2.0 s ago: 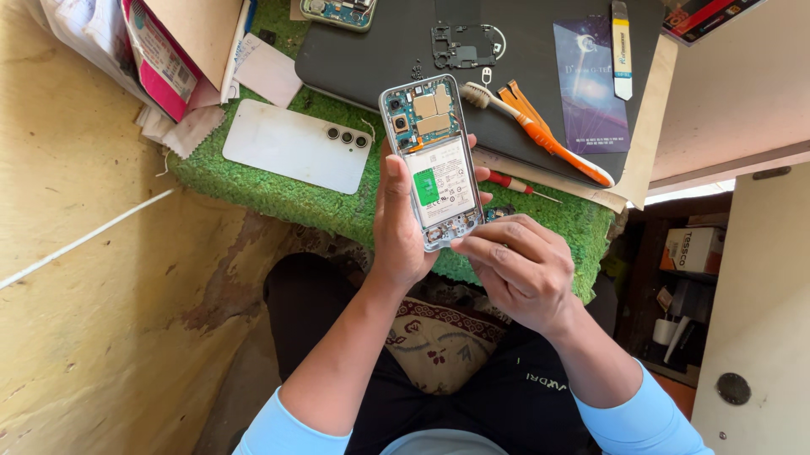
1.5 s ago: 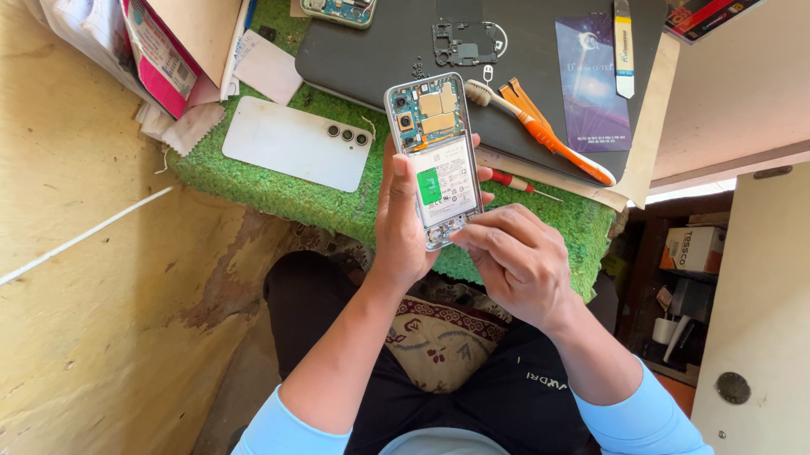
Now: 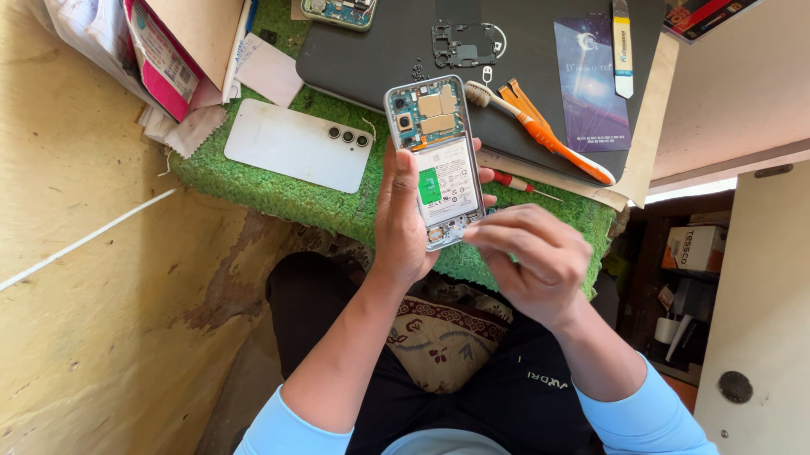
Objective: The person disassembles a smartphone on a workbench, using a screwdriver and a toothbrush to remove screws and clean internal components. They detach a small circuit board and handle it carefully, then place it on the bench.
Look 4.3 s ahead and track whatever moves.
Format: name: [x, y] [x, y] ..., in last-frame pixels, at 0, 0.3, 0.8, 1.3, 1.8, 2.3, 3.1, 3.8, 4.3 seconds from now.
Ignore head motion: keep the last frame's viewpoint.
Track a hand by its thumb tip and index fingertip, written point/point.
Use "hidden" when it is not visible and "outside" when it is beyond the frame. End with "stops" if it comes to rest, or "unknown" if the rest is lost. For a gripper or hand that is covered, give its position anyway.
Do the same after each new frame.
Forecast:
opened smartphone with white battery and green sticker: [435, 162] [411, 152] [325, 143] [388, 181] [393, 181] [389, 164] stops
small blue circuit board: [507, 223] [507, 223] [507, 223] [507, 223] [507, 223] [516, 250] [488, 214] [494, 220] [505, 230]
thin metal pry blade: [464, 233] hidden hidden hidden [560, 226] [560, 226] [539, 196] [547, 201] [547, 201]
left hand: [400, 157]/[435, 120] [372, 150]/[413, 116] [316, 164]/[296, 115] [416, 224]/[347, 168] [440, 237]/[320, 164] [538, 275]/[540, 253] [493, 216]/[499, 200] [494, 224]/[502, 209] [507, 228]/[514, 212]
right hand: [482, 234]/[475, 229] [522, 214]/[523, 204] [516, 257]/[513, 252] [564, 230]/[564, 217] [547, 270]/[560, 243] [562, 263]/[568, 254] [560, 198]/[561, 189] [532, 93]/[525, 92] [499, 79]/[500, 70]

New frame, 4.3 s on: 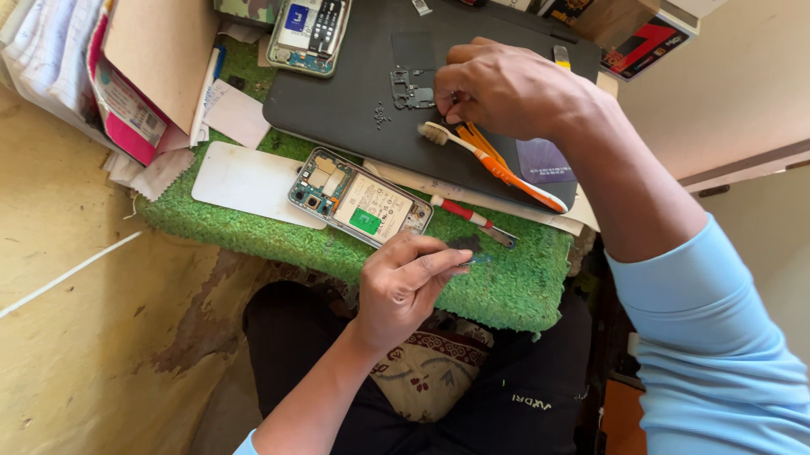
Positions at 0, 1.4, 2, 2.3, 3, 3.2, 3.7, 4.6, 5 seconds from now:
small blue circuit board: [473, 260] [474, 231] stops
SIM ejector pin: [444, 111] hidden [490, 232] [489, 231] [486, 230] [482, 228] [484, 230] [485, 231] [496, 224]
left hand: [465, 266]/[469, 250] [474, 229]/[479, 211] stops
right hand: [451, 117]/[452, 109] [507, 236]/[511, 222] [488, 234]/[507, 225] [487, 236]/[507, 226] [486, 235]/[515, 220] [489, 231]/[502, 218] [487, 232]/[500, 225] [489, 235]/[502, 227] [499, 228]/[513, 217]

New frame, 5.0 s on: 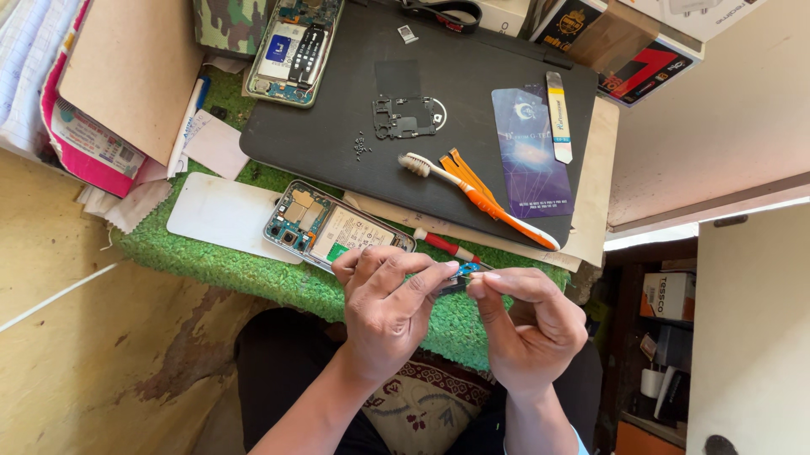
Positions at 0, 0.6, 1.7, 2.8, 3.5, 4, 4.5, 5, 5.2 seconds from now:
small blue circuit board: [466, 269] [467, 272] [449, 286] [444, 288] [444, 288] [445, 288] [447, 288] [468, 281] [468, 281]
SIM ejector pin: [475, 277] [462, 282] [462, 290] [461, 292] [459, 291] [461, 291] [465, 291] [474, 289] hidden
left hand: [444, 279]/[452, 262] [442, 278]/[454, 266] [450, 288]/[446, 278] [449, 291]/[440, 287] [451, 291]/[442, 287] [452, 292]/[442, 288] [454, 291]/[445, 286] [442, 287]/[460, 271] [438, 289]/[460, 274]
right hand: [477, 283]/[491, 273] [465, 288]/[476, 280] [471, 298]/[483, 292] [466, 295]/[481, 293] [464, 297]/[478, 294] [466, 294]/[480, 290] [472, 291]/[489, 286] stops

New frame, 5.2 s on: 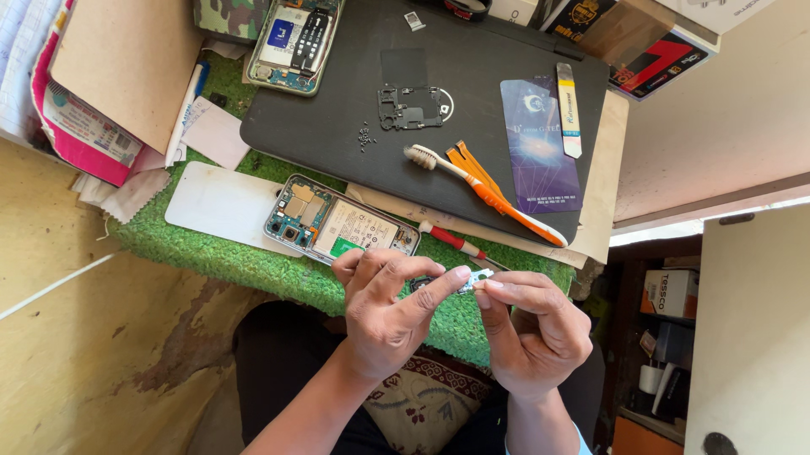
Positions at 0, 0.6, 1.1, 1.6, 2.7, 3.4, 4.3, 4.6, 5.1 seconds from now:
small blue circuit board: [473, 279] [474, 279] [475, 274] [465, 273] [440, 264] [444, 266] [439, 258] [433, 256] [446, 274]
SIM ejector pin: hidden hidden hidden hidden [455, 273] [459, 270] [469, 263] [467, 266] [466, 284]
left hand: [443, 286]/[466, 272] [444, 286]/[466, 270] [449, 288]/[465, 272] [447, 288]/[436, 246] [433, 275]/[424, 261] [437, 277]/[427, 264] [434, 274]/[424, 235] [431, 272]/[427, 234] [438, 285]/[429, 275]
right hand: [483, 288]/[495, 282] [479, 291]/[490, 284] [486, 280]/[496, 272] [485, 283]/[492, 275] [461, 281]/[484, 266] [466, 278]/[493, 279] [468, 269]/[483, 260] [472, 270]/[486, 254] [477, 283]/[485, 276]

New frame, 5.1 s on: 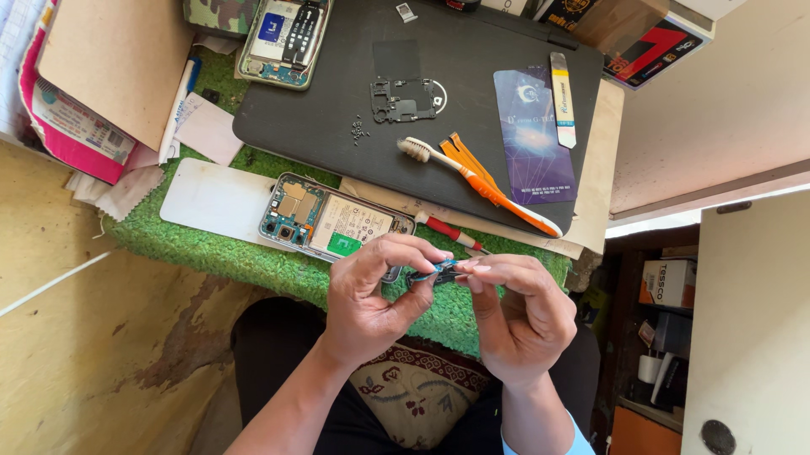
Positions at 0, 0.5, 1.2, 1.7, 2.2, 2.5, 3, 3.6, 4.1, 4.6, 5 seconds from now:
right hand: [474, 275]/[481, 268] [469, 274]/[480, 268] [466, 278]/[477, 275] [459, 281]/[470, 276] [460, 282]/[471, 277] [471, 281]/[483, 278] [464, 279]/[476, 274] [462, 282]/[474, 276] [459, 282]/[470, 277] [464, 283]/[473, 281] [472, 283]/[486, 279]

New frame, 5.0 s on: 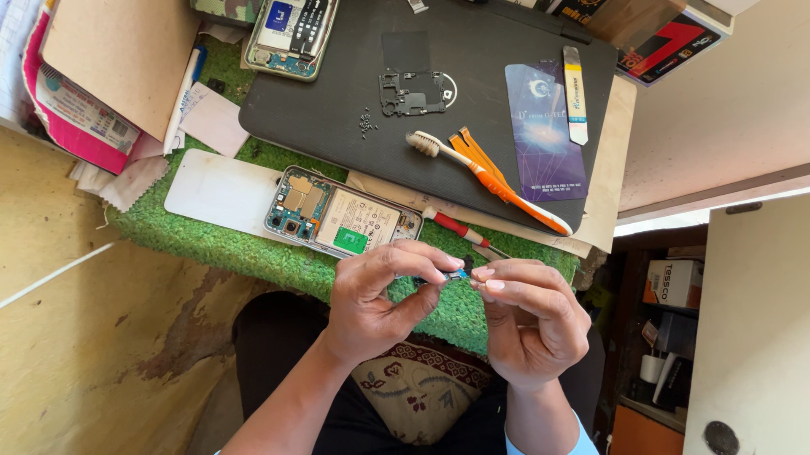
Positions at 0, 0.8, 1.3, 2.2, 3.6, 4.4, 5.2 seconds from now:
small blue circuit board: [457, 274] [459, 275] [458, 274] [460, 276] [462, 275] [445, 261] [447, 264]
left hand: [445, 285]/[438, 278] [446, 286]/[439, 276] [445, 283]/[441, 275] [447, 287]/[444, 279] [448, 287]/[445, 279] [437, 271]/[427, 267] [440, 271]/[447, 257]
right hand: [482, 283]/[496, 279] [474, 281]/[490, 277] [468, 282]/[483, 280] [474, 283]/[488, 280] [479, 283]/[493, 280] [494, 236]/[501, 217] [492, 214]/[509, 192]

